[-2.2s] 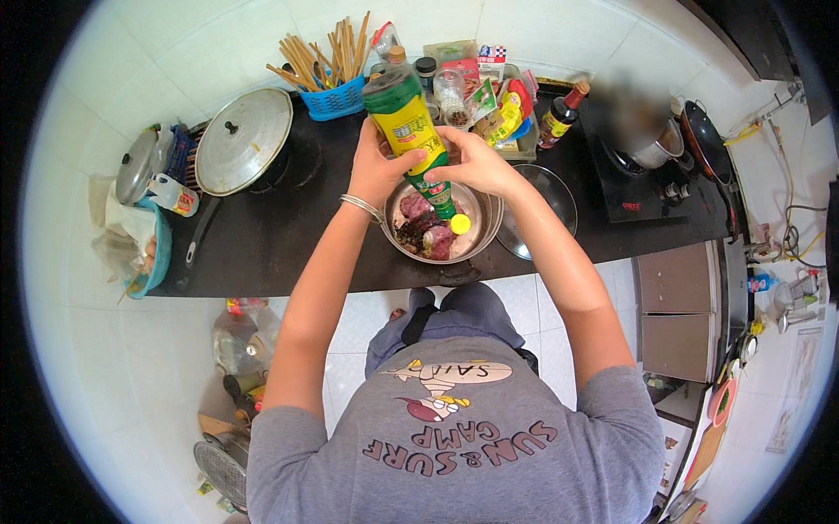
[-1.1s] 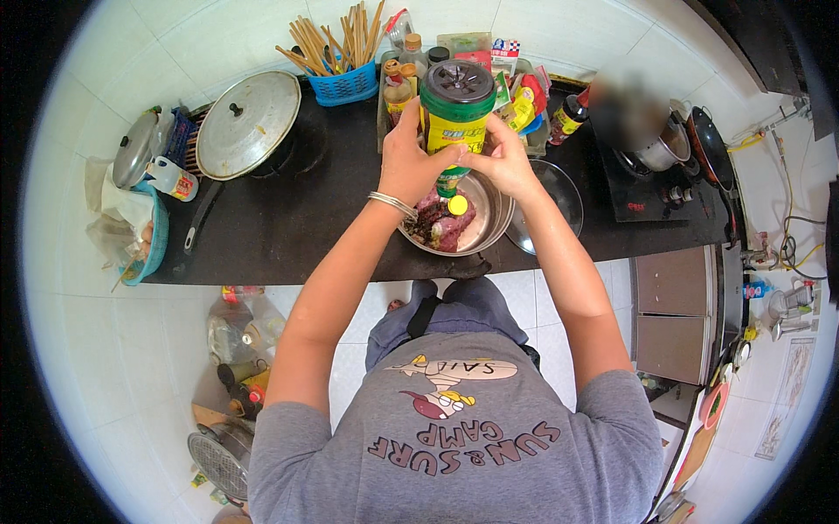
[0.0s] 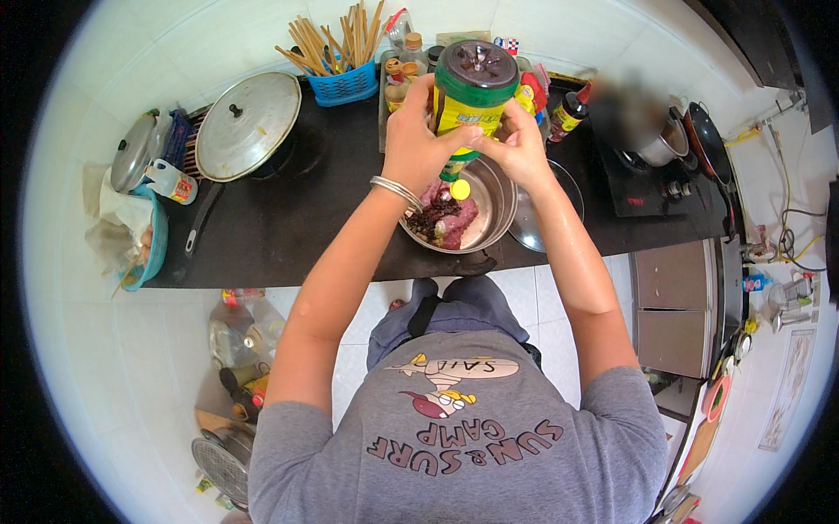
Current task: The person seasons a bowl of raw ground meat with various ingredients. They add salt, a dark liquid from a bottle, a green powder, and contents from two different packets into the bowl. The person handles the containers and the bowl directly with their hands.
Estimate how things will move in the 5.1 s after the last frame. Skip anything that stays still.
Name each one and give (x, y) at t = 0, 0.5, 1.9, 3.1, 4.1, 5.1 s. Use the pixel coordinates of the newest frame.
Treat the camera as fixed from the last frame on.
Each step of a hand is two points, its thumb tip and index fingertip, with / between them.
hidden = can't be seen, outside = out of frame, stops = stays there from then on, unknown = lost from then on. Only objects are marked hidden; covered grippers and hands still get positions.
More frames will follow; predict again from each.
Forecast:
green sauce bottle with yellow cap: (471, 107) (486, 110) (482, 115) (523, 144) (615, 111) (565, 77)
left hand: (476, 131)/(450, 85) (492, 130)/(469, 88) (491, 133)/(466, 98) (469, 132)/(487, 136) (611, 89)/(613, 68) (526, 103)/(518, 93)
right hand: (467, 138)/(473, 93) (480, 136)/(489, 97) (478, 138)/(485, 101) (536, 159)/(544, 125) (574, 77)/(577, 79) (556, 63)/(558, 65)

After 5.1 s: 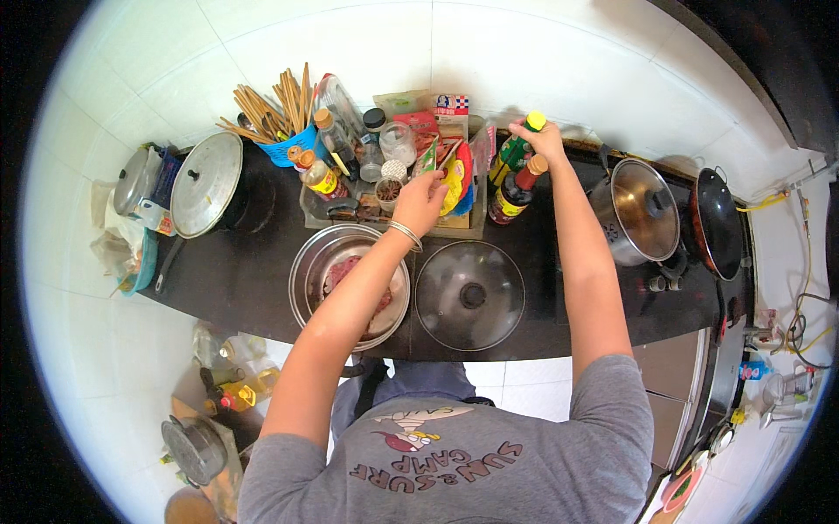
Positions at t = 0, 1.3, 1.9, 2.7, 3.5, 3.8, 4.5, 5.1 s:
small clear spice packet with red strip: hidden hidden hidden (426, 232) (368, 273) (364, 270) (355, 257) (364, 251)
left hand: (445, 189)/(441, 175) (456, 199)/(451, 193) (432, 196)/(424, 191) (396, 245)/(396, 240) (341, 279)/(337, 275) (343, 282)/(346, 276) (339, 273)/(345, 261) (348, 267)/(354, 254)
right hand: (511, 127)/(518, 127) (466, 237)/(465, 237) (458, 261)/(456, 260) (439, 256)/(426, 250) (379, 288)/(382, 273) (371, 284)/(374, 270) (364, 264)/(366, 258) (372, 259)/(373, 251)

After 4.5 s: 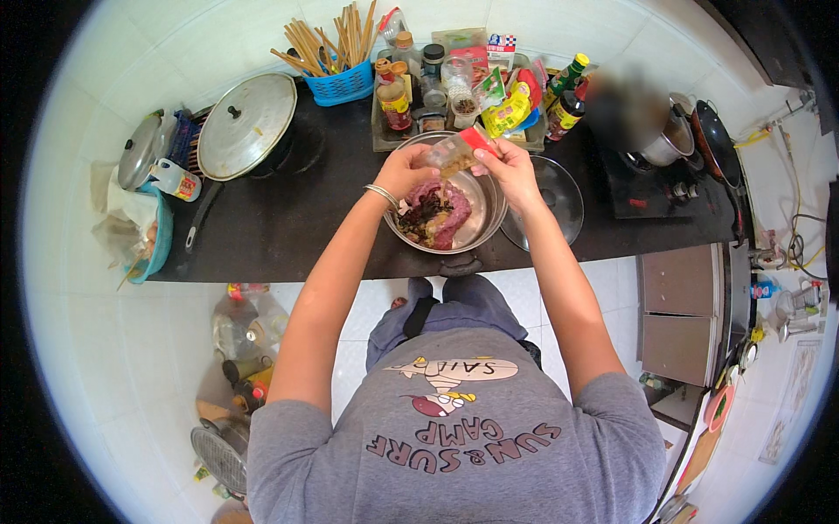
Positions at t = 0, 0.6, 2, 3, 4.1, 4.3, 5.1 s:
small clear spice packet with red strip: (459, 152) (469, 145) (457, 148) (452, 136) (457, 136) (454, 139) (463, 144)
left hand: (437, 174)/(439, 164) (448, 166)/(450, 155) (438, 176)/(441, 164) (435, 164)/(434, 152) (430, 165)/(424, 160) (427, 168)/(422, 162) (435, 177)/(430, 170)
right hand: (477, 153)/(474, 150) (486, 146)/(482, 141) (463, 164)/(462, 156) (457, 152)/(457, 150) (462, 152)/(461, 143) (461, 154)/(460, 150) (464, 159)/(464, 153)

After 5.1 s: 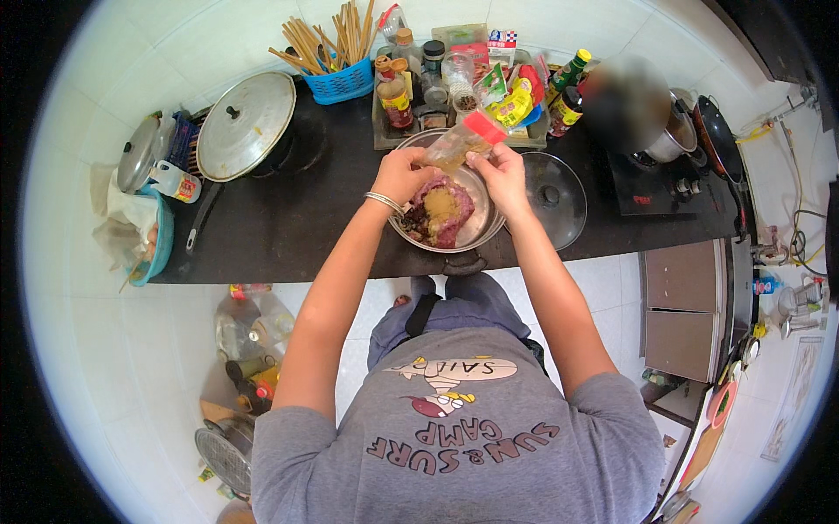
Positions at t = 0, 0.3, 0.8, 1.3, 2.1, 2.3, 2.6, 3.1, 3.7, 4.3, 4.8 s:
small clear spice packet with red strip: (465, 141) (453, 134) (455, 140) (462, 152) (522, 118) (504, 130) (483, 116) hidden hidden hidden hidden
clear pink-printed bag of white granules: (540, 71) (540, 71) (540, 71) (540, 71) (540, 71) (540, 71) (540, 71) (540, 71) (537, 77) (533, 86) (503, 156)
left hand: (438, 175)/(432, 168) (427, 163)/(421, 153) (426, 172)/(420, 165) (437, 162)/(438, 132) (519, 115)/(522, 96) (499, 134)/(498, 112) (480, 141)/(477, 120) (544, 90)/(534, 82) (527, 61)/(517, 63) (514, 77)/(506, 83) (457, 175)/(454, 173)
right hand: (467, 157)/(467, 150) (456, 149)/(457, 143) (459, 154)/(460, 150) (473, 164)/(472, 165) (515, 136)/(520, 135) (506, 125)/(507, 133) (475, 117)/(479, 125) (523, 174)/(523, 172) (561, 153)/(559, 146) (546, 124)/(524, 114) (525, 179)/(529, 164)

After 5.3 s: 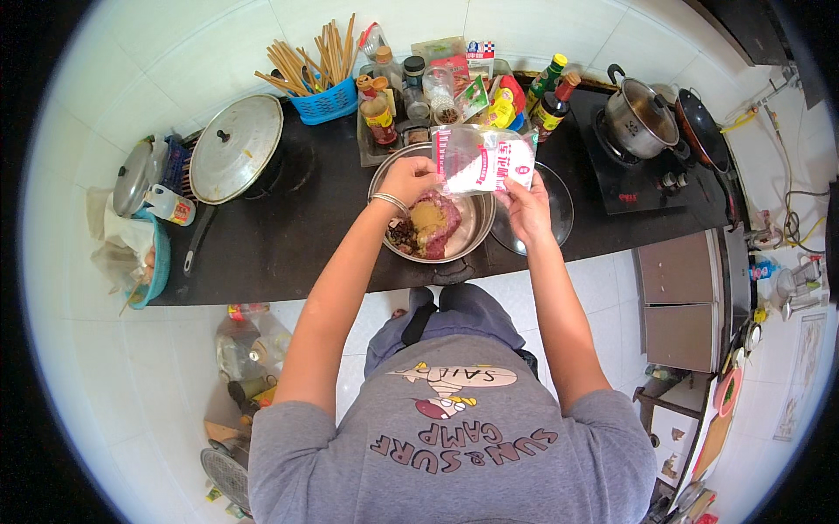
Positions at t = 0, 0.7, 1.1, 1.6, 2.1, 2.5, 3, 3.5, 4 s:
clear pink-printed bag of white granules: (482, 160) (475, 149) (486, 154) (486, 162) (482, 156) (479, 156) (467, 143) (474, 144) (468, 148)
left hand: (442, 180)/(438, 180) (434, 168)/(429, 169) (440, 167)/(434, 165) (439, 174)/(435, 173) (437, 171)/(433, 168) (439, 177)/(433, 176) (428, 164)/(421, 164) (437, 168)/(429, 166) (433, 171)/(427, 170)
right hand: (507, 180)/(514, 166) (501, 169)/(509, 155) (506, 178)/(515, 166) (505, 190)/(515, 176) (505, 182)/(517, 168) (508, 176)/(515, 161) (498, 158)/(502, 143) stops

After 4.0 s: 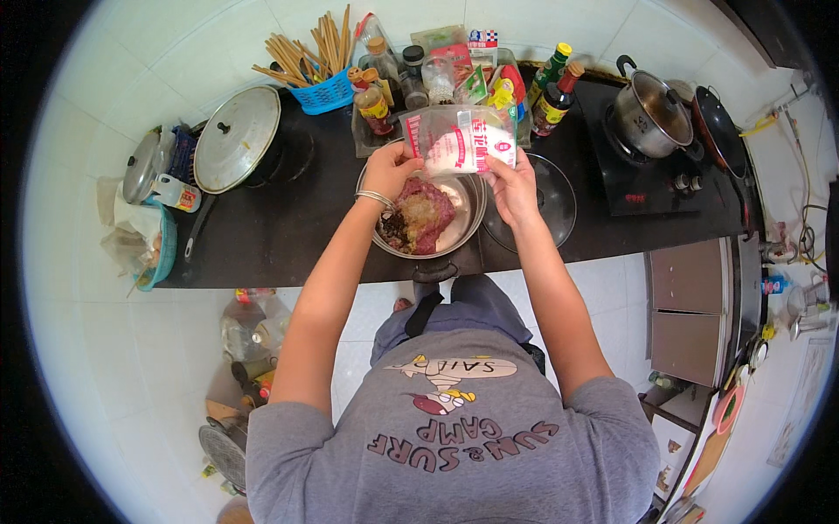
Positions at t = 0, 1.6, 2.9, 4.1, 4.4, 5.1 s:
clear pink-printed bag of white granules: (459, 140) (553, 137) hidden (509, 81) stops
yellow and red seasoning packet: (505, 90) (488, 105) (519, 68) (480, 150) (472, 154) (485, 158)
left hand: (422, 163)/(416, 162) (511, 143)/(506, 119) (524, 83)/(515, 83) (426, 179)/(429, 175) (421, 184)/(419, 186) (460, 152)/(457, 149)
right hand: (492, 155)/(498, 138) (552, 160)/(547, 157) (527, 142)/(492, 158) (503, 170)/(507, 151) (497, 172)/(502, 150) (507, 170)/(458, 181)

